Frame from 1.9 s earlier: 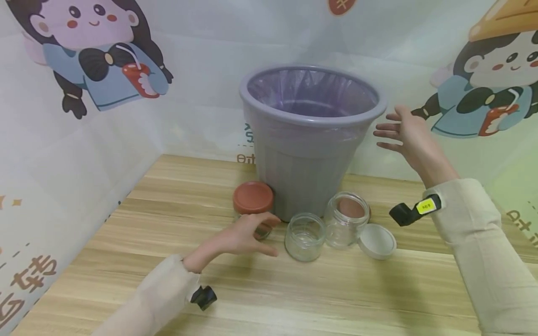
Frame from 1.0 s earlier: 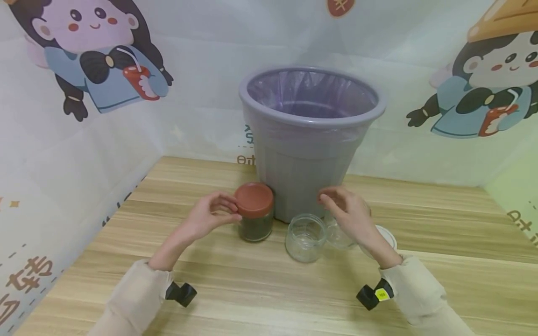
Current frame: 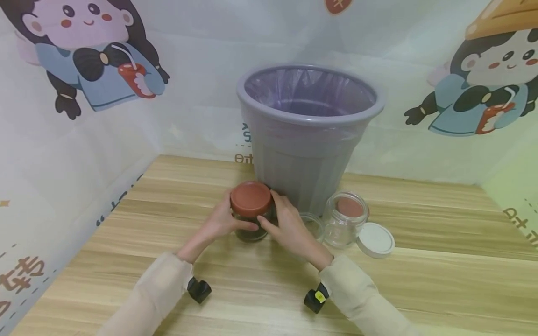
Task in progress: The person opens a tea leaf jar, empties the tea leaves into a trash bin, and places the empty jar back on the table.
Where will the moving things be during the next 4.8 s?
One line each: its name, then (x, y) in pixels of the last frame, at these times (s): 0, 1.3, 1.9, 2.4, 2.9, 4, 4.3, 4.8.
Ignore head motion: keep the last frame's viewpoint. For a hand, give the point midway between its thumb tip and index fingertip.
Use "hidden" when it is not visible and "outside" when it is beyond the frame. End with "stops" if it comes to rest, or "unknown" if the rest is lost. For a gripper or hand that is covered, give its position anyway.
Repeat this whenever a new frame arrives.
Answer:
clear glass tea jar: (250, 224) (259, 255) (270, 262) (271, 265) (273, 264) (278, 264) stops
red-brown jar lid: (250, 199) (256, 229) (270, 237) (273, 239) (275, 238) (280, 240) stops
left hand: (245, 203) (251, 231) (264, 240) (272, 240) (275, 239) stops
right hand: (258, 200) (260, 226) (264, 230) (263, 231) (265, 229) (267, 231) stops

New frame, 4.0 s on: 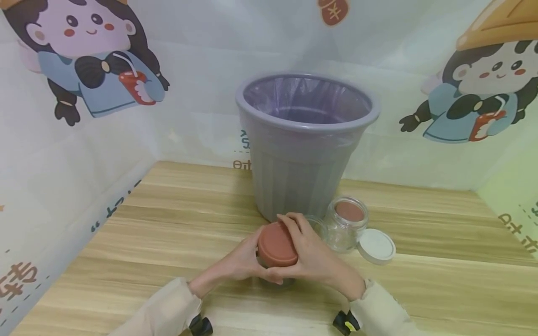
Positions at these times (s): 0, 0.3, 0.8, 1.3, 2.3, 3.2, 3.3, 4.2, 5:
red-brown jar lid: (278, 245) (277, 243) (279, 244) (277, 243) (278, 244) (277, 242) (278, 242) (281, 239) (339, 230)
right hand: (265, 236) (265, 237) (267, 238) (265, 233) (265, 238) (265, 234) (266, 235) (267, 234) (320, 225)

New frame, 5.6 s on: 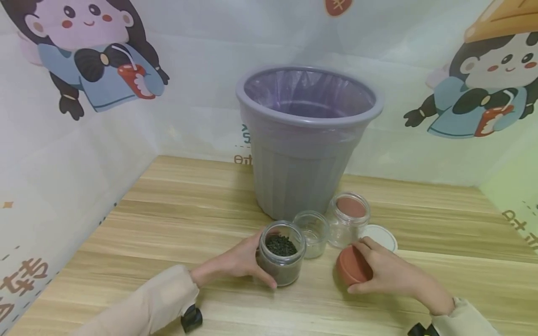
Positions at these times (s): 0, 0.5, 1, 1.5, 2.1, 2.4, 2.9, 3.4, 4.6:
clear glass tea jar: (282, 255) (282, 255) (282, 254) (275, 248) (252, 225) (235, 197) (210, 144) (211, 99) (255, 46)
red-brown jar lid: (356, 265) (346, 269) stops
left hand: (273, 249) (274, 250) (274, 248) (269, 243) (248, 220) (235, 196) (212, 147) (209, 107) (242, 56)
right hand: (337, 258) (330, 262) (329, 258) (330, 254) (361, 211) (368, 171) (372, 114) (365, 90) (366, 97)

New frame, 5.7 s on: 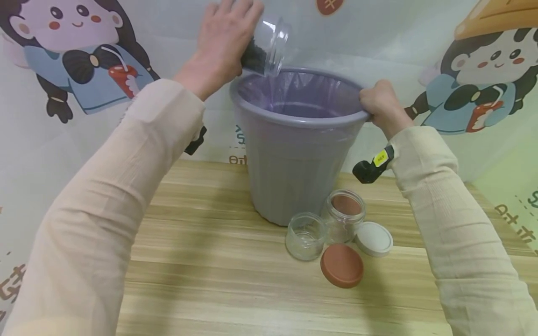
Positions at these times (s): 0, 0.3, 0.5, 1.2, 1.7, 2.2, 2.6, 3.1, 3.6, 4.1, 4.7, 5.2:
clear glass tea jar: (261, 45) (266, 46) (268, 46) (272, 42) (276, 39) (279, 42) (279, 42) (286, 45) (291, 47) (289, 58) (285, 72) (285, 71)
left hand: (243, 43) (244, 35) (245, 34) (256, 24) (260, 28) (267, 30) (270, 32) (283, 33) (293, 37) (291, 59) (287, 77) (286, 65)

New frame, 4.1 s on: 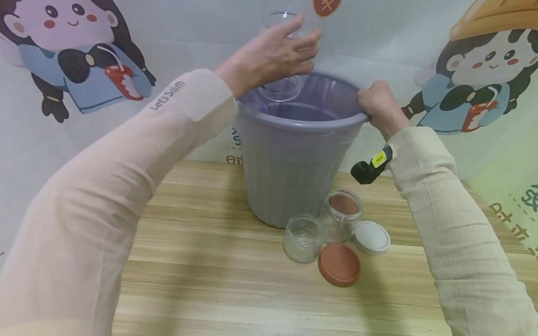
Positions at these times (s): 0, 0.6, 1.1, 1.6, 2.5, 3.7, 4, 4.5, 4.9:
clear glass tea jar: (282, 58) (279, 72) (279, 71) (277, 71) (288, 72) (289, 75) (290, 74) (291, 50) (288, 53)
left hand: (284, 59) (281, 76) (279, 65) (278, 65) (277, 71) (281, 80) (282, 78) (292, 61) (290, 61)

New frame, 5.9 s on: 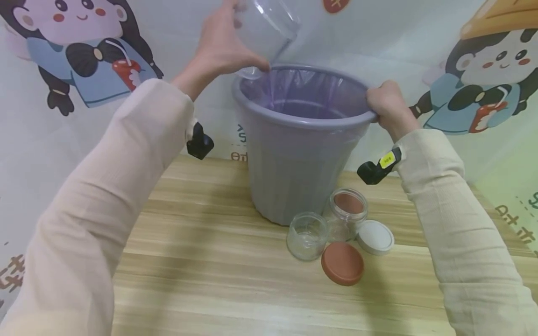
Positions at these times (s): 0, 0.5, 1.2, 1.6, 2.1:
clear glass tea jar: (262, 33) (227, 41) (181, 129) (203, 183) (230, 220)
left hand: (254, 45) (227, 52) (191, 130) (204, 183) (228, 218)

